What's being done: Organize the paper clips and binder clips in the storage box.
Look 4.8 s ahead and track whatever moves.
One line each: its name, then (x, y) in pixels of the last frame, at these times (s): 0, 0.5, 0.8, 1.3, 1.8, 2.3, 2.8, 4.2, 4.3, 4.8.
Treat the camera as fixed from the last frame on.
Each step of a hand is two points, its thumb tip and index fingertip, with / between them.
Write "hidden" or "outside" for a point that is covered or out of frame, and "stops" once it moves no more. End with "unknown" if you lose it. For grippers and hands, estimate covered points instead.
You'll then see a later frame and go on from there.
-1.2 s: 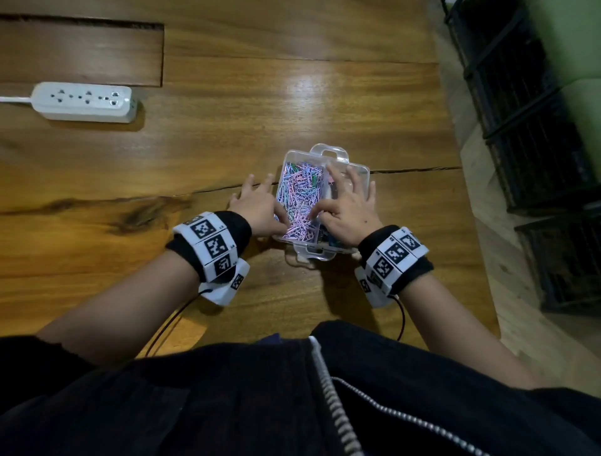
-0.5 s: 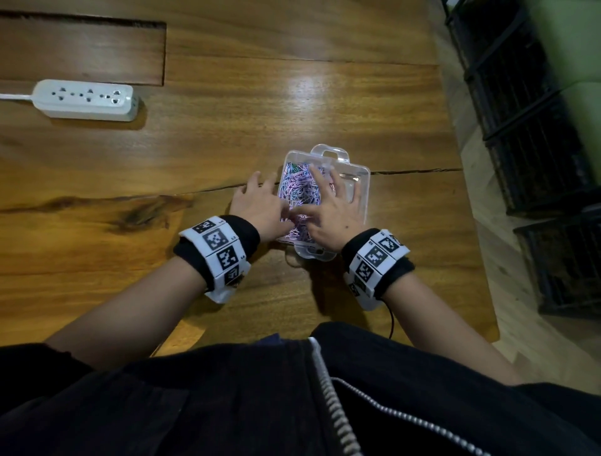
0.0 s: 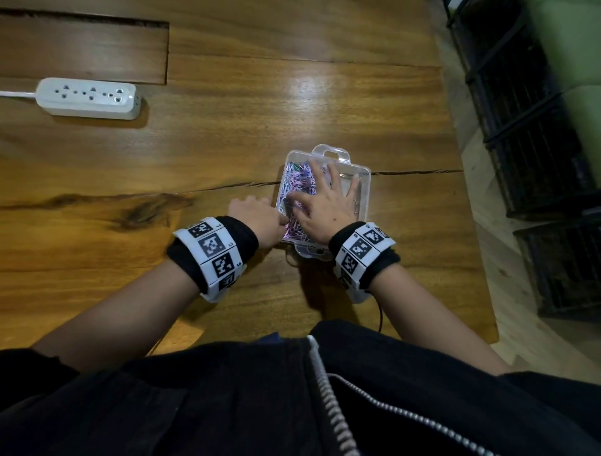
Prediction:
left hand: (289, 225)/(289, 218) (288, 224)/(285, 221) (287, 226)/(282, 223) (284, 204)/(281, 191) (295, 207)/(281, 198) (295, 211)/(286, 205) (298, 214)/(291, 196) (287, 236)/(299, 238) (294, 222)/(308, 219) (303, 244)/(306, 232)
right hand: (292, 204)/(287, 194) (285, 203)/(290, 196) (282, 202)/(280, 195) (302, 190)/(297, 190) (299, 217)/(303, 220) (305, 211)/(299, 204) (310, 190)/(308, 196) (333, 238)/(312, 229) (329, 237)/(311, 231) (307, 245)/(313, 241)

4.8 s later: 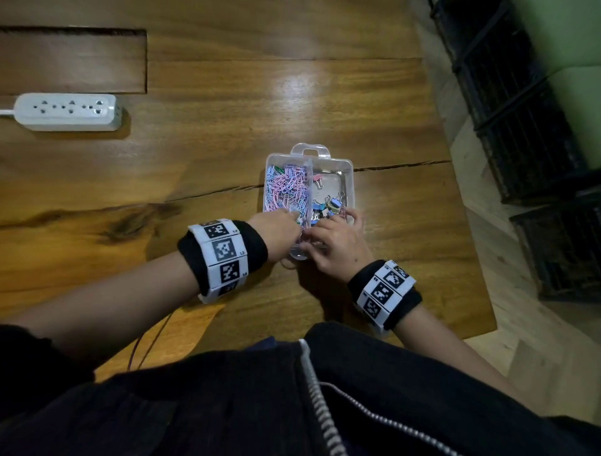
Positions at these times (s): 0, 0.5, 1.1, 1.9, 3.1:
left hand: (295, 245)/(297, 232) (296, 235)/(303, 224) (292, 204)/(294, 209) (294, 221)/(301, 199) (269, 204)/(270, 195)
right hand: (298, 246)/(304, 241) (291, 257)/(302, 242) (358, 215)/(345, 209) (355, 214)/(340, 210) (354, 211)/(354, 197)

